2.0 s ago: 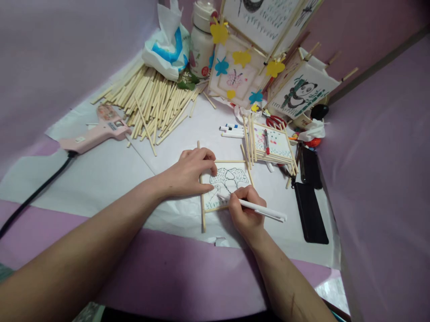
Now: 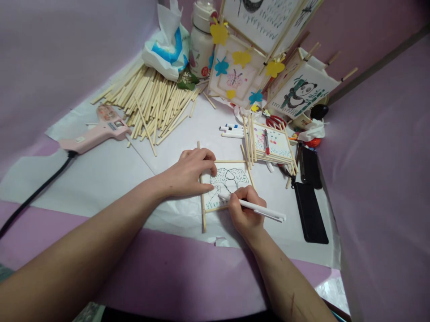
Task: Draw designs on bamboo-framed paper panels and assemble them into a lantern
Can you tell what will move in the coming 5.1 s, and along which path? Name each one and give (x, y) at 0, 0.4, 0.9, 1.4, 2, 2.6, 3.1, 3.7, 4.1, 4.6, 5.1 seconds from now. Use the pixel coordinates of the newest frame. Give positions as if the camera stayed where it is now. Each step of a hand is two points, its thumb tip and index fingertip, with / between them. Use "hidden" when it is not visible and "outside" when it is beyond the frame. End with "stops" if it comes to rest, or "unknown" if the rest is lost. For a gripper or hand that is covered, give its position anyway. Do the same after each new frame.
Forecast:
white marker pen: (252, 207) (252, 206) (251, 206) (252, 207) (252, 205) (249, 206) (246, 208) (247, 207) (245, 206) (263, 214) (249, 209)

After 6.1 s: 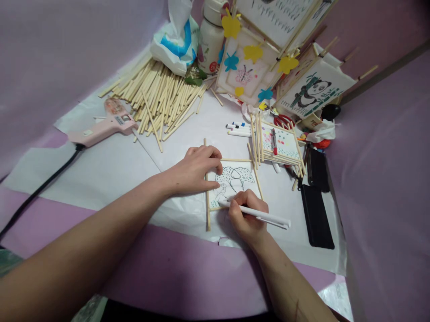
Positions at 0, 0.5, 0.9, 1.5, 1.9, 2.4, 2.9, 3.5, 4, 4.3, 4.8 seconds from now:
white marker pen: (255, 213) (253, 212) (254, 212) (254, 212) (261, 214) (261, 212) (256, 208) (262, 209) stops
right hand: (233, 202)/(239, 213) (231, 201)/(236, 213) (232, 201)/(237, 212) (232, 201)/(238, 213) (238, 200)/(243, 211) (239, 198)/(245, 209) (235, 197)/(241, 207) (240, 199)/(248, 210) stops

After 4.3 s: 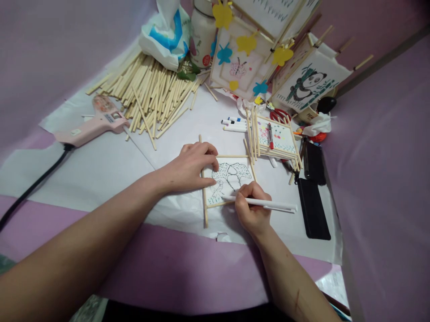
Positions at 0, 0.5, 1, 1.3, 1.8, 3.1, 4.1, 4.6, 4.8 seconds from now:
white marker pen: (259, 202) (261, 202) (261, 202) (259, 202) (261, 202) (272, 204) (266, 193) (263, 187) (256, 193)
bamboo-framed paper panel with mushroom drawing: (228, 180) (228, 180) (228, 180) (228, 180) (228, 180) (228, 180) (233, 186) (230, 182) (216, 181)
left hand: (215, 182)/(216, 173) (215, 181)/(216, 173) (215, 182)/(216, 173) (216, 182)/(216, 173) (215, 182)/(216, 173) (215, 181)/(216, 173) (207, 154)/(208, 149) (207, 166)/(210, 149) (195, 161)/(192, 143)
right hand: (237, 194)/(244, 204) (239, 193)/(247, 204) (237, 193)/(246, 204) (236, 194)/(244, 204) (238, 193)/(246, 203) (251, 187)/(252, 193) (263, 189)/(259, 182) (258, 188)/(258, 179) (247, 192)/(248, 183)

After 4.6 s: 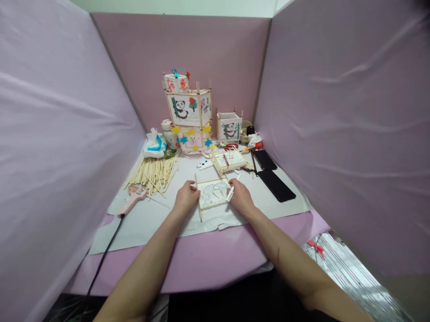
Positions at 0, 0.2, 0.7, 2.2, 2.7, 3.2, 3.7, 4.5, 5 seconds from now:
white marker pen: (233, 187) (230, 192) (226, 193) (230, 196) (208, 181) (207, 185) stops
bamboo-framed paper panel with mushroom drawing: (214, 194) (205, 197) (188, 181) (198, 189) (208, 195) (205, 198) stops
left hand: (198, 193)/(195, 183) (189, 193)/(185, 185) (170, 182)/(163, 176) (180, 187)/(175, 179) (190, 193)/(190, 184) (190, 193)/(192, 189) stops
right hand: (230, 189)/(228, 184) (224, 193)/(222, 188) (215, 193)/(218, 188) (222, 190)/(221, 187) (200, 188)/(200, 188) (199, 192)/(200, 193) stops

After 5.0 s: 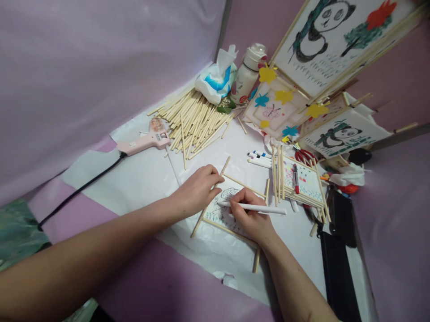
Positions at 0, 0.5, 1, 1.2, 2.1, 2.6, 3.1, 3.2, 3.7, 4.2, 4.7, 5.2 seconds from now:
white marker pen: (252, 207) (280, 218) (274, 217) (272, 216) (277, 217) (274, 203) (285, 234) (282, 231) (285, 238) (295, 242) (293, 246) (304, 248)
bamboo-framed paper panel with mushroom drawing: (232, 207) (234, 209) (234, 209) (234, 208) (233, 208) (234, 208) (237, 207) (236, 207) (237, 205) (239, 210) (240, 208) (251, 207)
left hand: (220, 188)/(225, 183) (218, 178)/(225, 176) (218, 177)/(224, 176) (218, 177)/(224, 176) (218, 183)/(225, 176) (216, 182)/(224, 174) (216, 181)/(224, 170) (216, 181)/(224, 170) (223, 180)/(221, 168) (225, 184)/(227, 170) (222, 181)/(228, 166) (234, 192)/(245, 200)
right hand: (233, 203)/(236, 208) (255, 199)/(254, 204) (251, 201)/(250, 205) (249, 200)/(249, 204) (258, 202)/(252, 198) (264, 193)/(260, 183) (265, 225)/(272, 212) (263, 224)/(269, 211) (264, 230)/(272, 217) (272, 231)/(280, 223) (269, 233)/(283, 237) (281, 232)/(291, 235)

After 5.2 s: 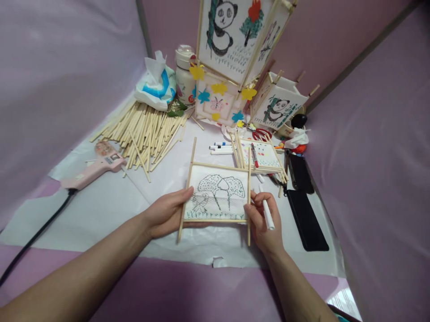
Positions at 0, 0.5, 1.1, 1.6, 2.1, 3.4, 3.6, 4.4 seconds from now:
white marker pen: (266, 210) (259, 209) (251, 210) (252, 210) (256, 214) (257, 233) stops
bamboo-framed paper panel with mushroom drawing: (218, 194) (212, 185) (211, 199) (212, 204) (213, 205) (207, 215) (201, 212) (194, 204)
left hand: (196, 188)/(213, 190) (190, 180)/(200, 174) (186, 187)/(187, 171) (186, 189)/(191, 176) (179, 188)/(184, 171) (173, 214)/(176, 189) (166, 212)/(169, 189) (156, 207)/(161, 190)
right hand: (247, 205)/(257, 204) (242, 206)/(250, 204) (238, 208)/(243, 211) (244, 203)/(248, 209) (251, 207)/(251, 210) (243, 230)/(246, 232) stops

